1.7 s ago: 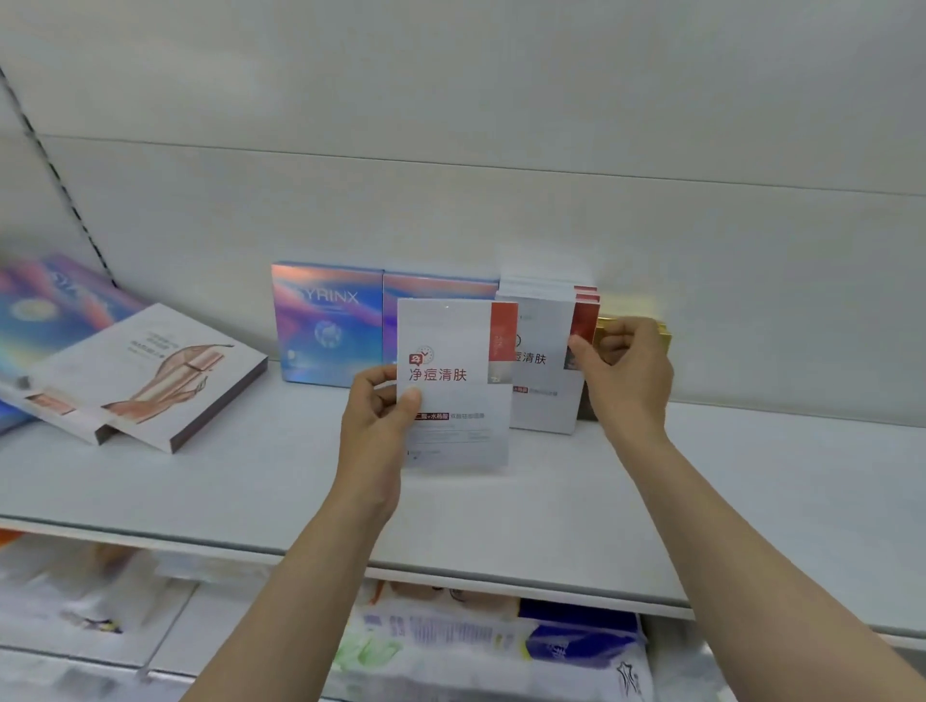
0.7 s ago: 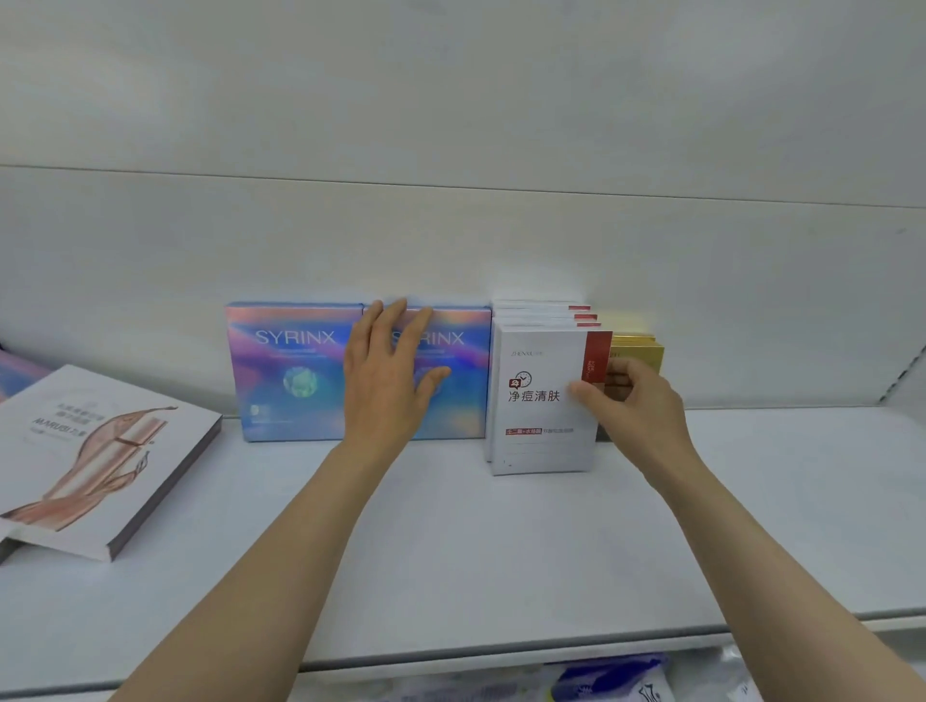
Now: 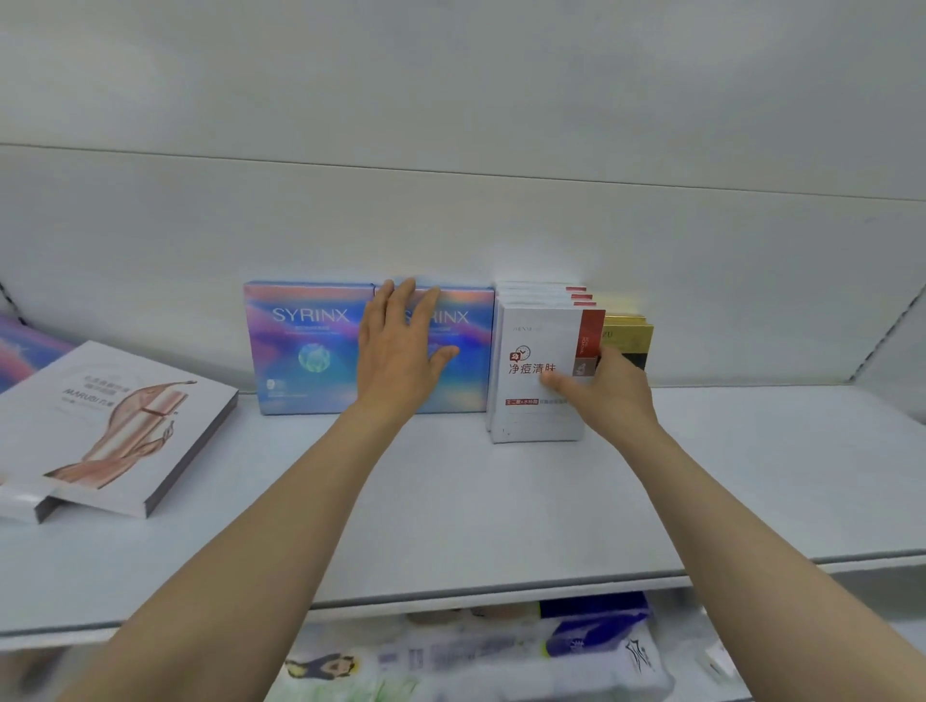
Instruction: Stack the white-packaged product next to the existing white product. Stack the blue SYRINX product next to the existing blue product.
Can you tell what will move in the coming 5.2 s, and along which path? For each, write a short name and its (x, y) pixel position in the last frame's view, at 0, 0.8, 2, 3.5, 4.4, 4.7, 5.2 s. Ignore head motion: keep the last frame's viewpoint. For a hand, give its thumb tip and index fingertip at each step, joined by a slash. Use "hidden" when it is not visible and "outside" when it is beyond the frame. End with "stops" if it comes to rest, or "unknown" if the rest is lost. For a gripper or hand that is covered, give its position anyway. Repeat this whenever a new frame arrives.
left hand: (451, 342)/(429, 288) outside unknown
right hand: (542, 371)/(575, 355) outside/(208, 634) unknown

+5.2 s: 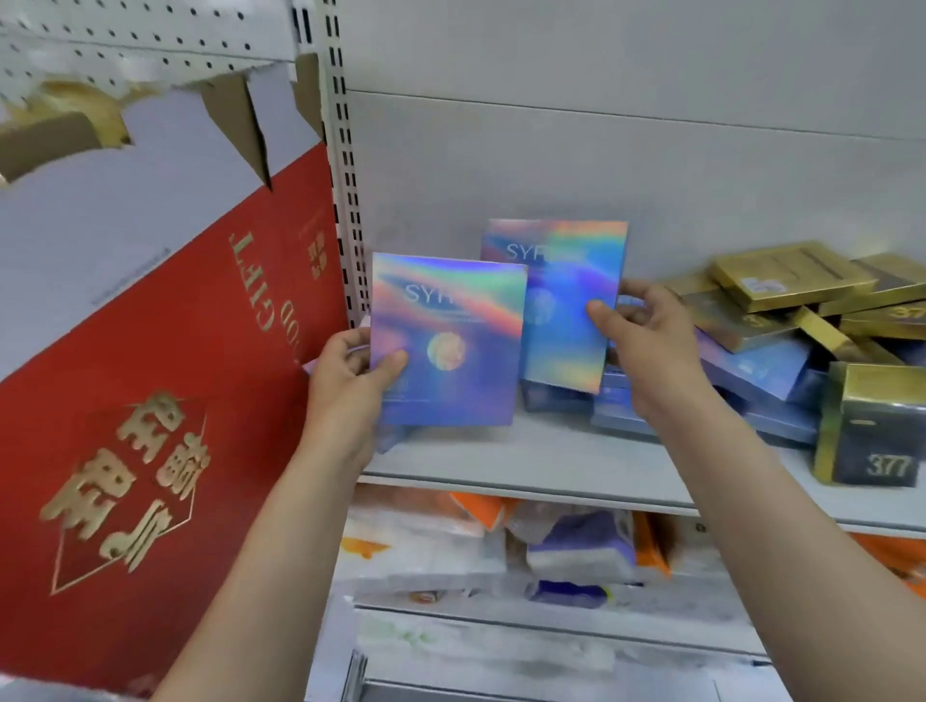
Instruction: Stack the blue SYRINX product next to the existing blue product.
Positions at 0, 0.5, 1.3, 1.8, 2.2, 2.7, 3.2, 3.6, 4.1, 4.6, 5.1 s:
blue holographic SYRINX box: (446, 343) outside outside outside outside outside outside outside outside outside outside
blue holographic SYRINX box: (557, 304) outside outside outside outside outside stops
left hand: (401, 355)/(382, 334) (836, 435)/(817, 405) outside outside outside outside outside outside outside outside outside
right hand: (591, 305)/(606, 288) outside outside outside outside outside outside outside outside outside outside

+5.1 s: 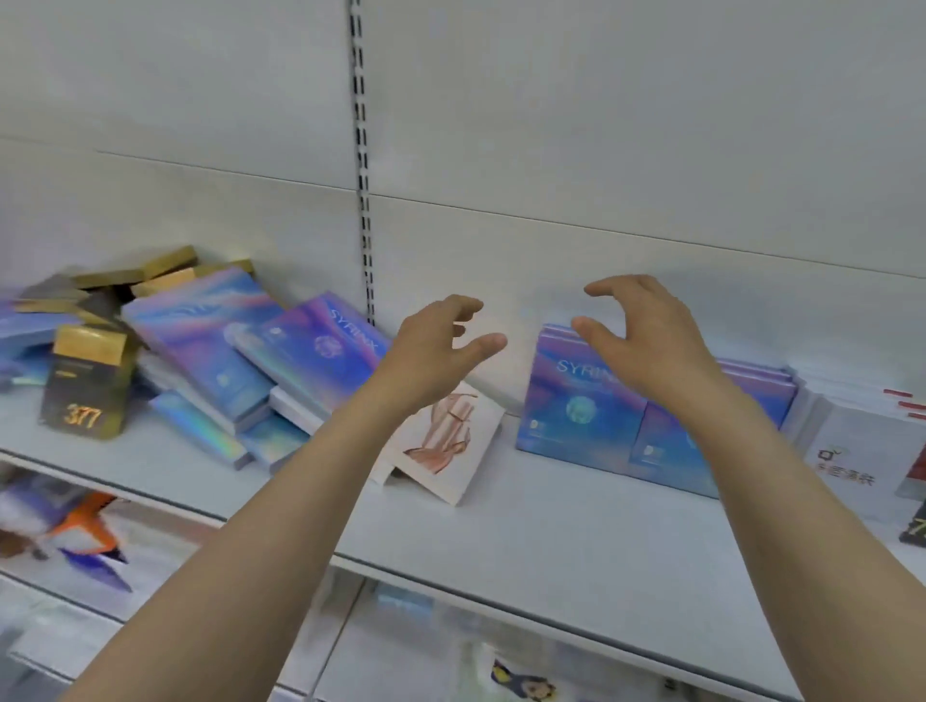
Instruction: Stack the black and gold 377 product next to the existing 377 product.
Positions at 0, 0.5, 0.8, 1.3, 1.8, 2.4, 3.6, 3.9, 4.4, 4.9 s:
black and gold 377 box: hidden hidden (106, 285) (106, 285) (106, 285) (89, 307) outside (25, 338) (244, 469) (589, 541)
black and gold 377 box: hidden (128, 265) (128, 265) (128, 265) (128, 265) (111, 267) outside (31, 314) (298, 513) (705, 646)
left hand: (503, 336)/(483, 303) outside outside outside outside outside/(2, 262) outside outside (75, 477)/(89, 419) (507, 554)/(499, 497)
right hand: (578, 317)/(587, 289) outside outside outside outside/(40, 286) (12, 271)/(65, 271) outside outside (187, 576)/(241, 542) outside

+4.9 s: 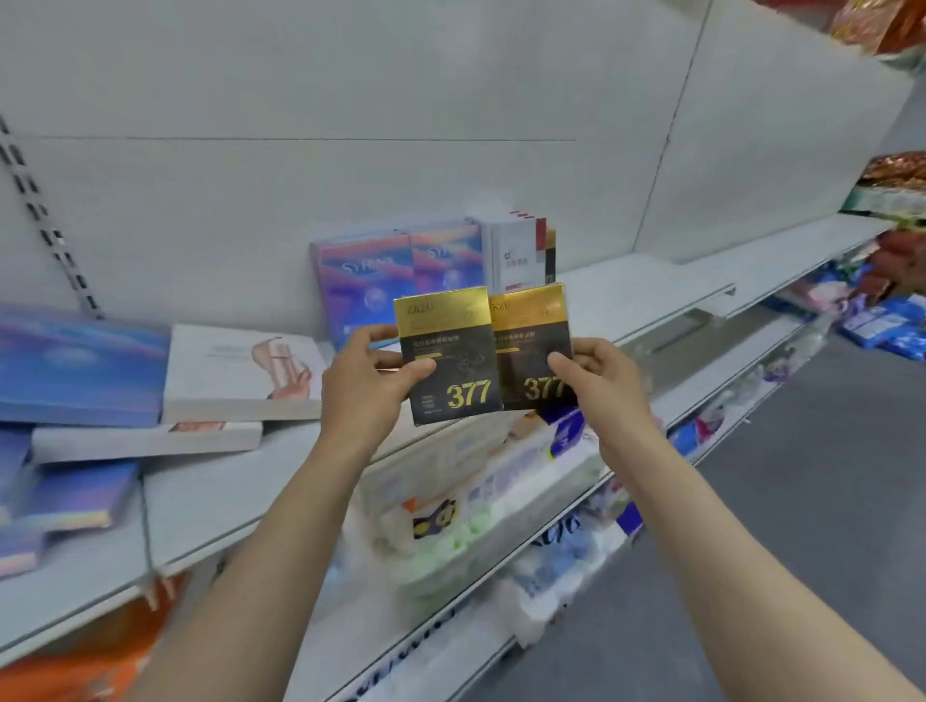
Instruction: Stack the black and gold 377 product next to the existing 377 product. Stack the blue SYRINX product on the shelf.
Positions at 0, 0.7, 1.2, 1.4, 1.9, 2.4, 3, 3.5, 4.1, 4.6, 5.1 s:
black and gold 377 box: (449, 356) (510, 294) (538, 276) (542, 271) (556, 260) (580, 242) (568, 256) stops
black and gold 377 box: (531, 347) (579, 261) (564, 254) (554, 260) (575, 246) (560, 227) (560, 227) (560, 227) hidden hidden hidden
left hand: (432, 362)/(403, 336) (521, 283)/(504, 270) (554, 266)/(538, 256) (557, 261)/(542, 251) (565, 252)/(547, 242) (559, 236)/(537, 212) (549, 245)/(528, 215) (546, 246)/(529, 214) (543, 208)/(513, 186) (318, 366)/(256, 350) outside
right hand: (550, 358)/(557, 352) (597, 258)/(605, 251) (587, 250)/(587, 243) (577, 254)/(576, 247) (594, 220)/(583, 222) (594, 226)/(593, 219) (572, 241)/(575, 231) (565, 254)/(568, 241) (568, 180)/(558, 170) (379, 317)/(349, 287) outside

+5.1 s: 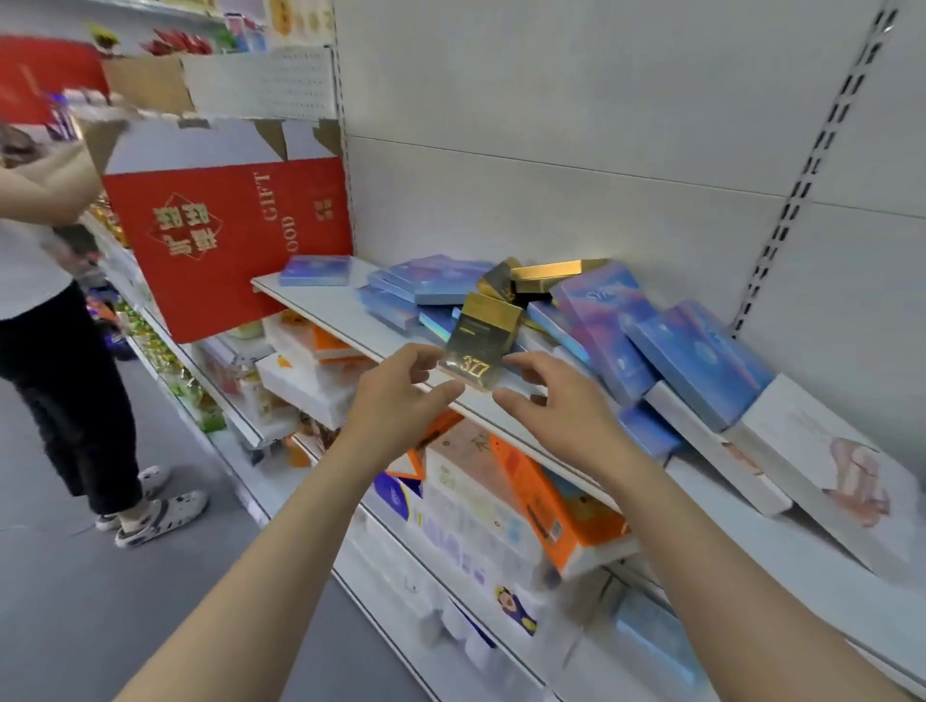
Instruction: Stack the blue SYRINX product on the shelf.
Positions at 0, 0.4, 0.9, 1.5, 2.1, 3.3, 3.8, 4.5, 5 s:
blue holographic SYRINX box: (449, 281) (449, 281) (445, 278) (425, 280) (430, 299) (633, 427) outside outside outside
black and gold 377 box: (480, 340) (480, 340) (480, 340) (480, 340) (456, 382) (783, 592) outside outside outside
left hand: (463, 382)/(446, 353) (409, 276)/(399, 265) (431, 276)/(409, 268) (396, 280)/(397, 279) (400, 297)/(405, 292) (570, 415)/(572, 389) (920, 565)/outside outside outside
right hand: (494, 387)/(501, 354) (447, 263)/(458, 250) (454, 272)/(467, 266) (462, 269)/(468, 270) (459, 323)/(467, 341) (793, 563)/(854, 576) outside unknown

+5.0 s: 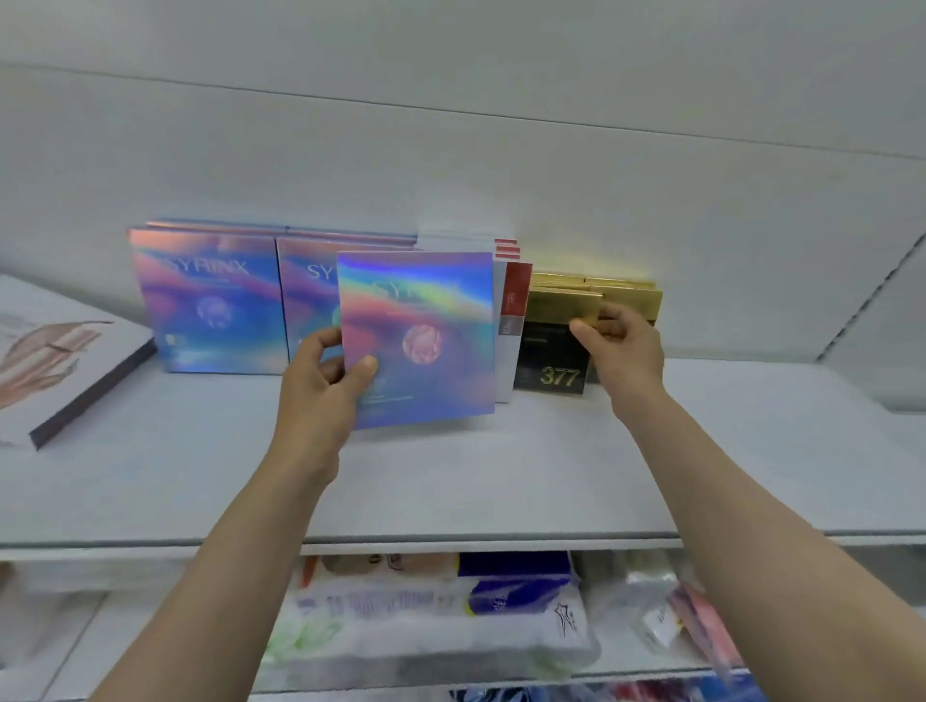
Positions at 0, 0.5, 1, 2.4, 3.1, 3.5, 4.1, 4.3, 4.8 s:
blue holographic SYRINX box: (418, 337) (393, 344) (310, 317) (206, 313) (209, 317) (209, 317) hidden hidden hidden
left hand: (372, 358)/(357, 336) (345, 367)/(329, 344) (255, 330)/(244, 305) (182, 283)/(177, 231) outside outside outside outside outside
right hand: (574, 319)/(594, 307) (565, 284)/(592, 272) (327, 262)/(326, 238) (229, 324)/(238, 223) outside outside outside outside outside

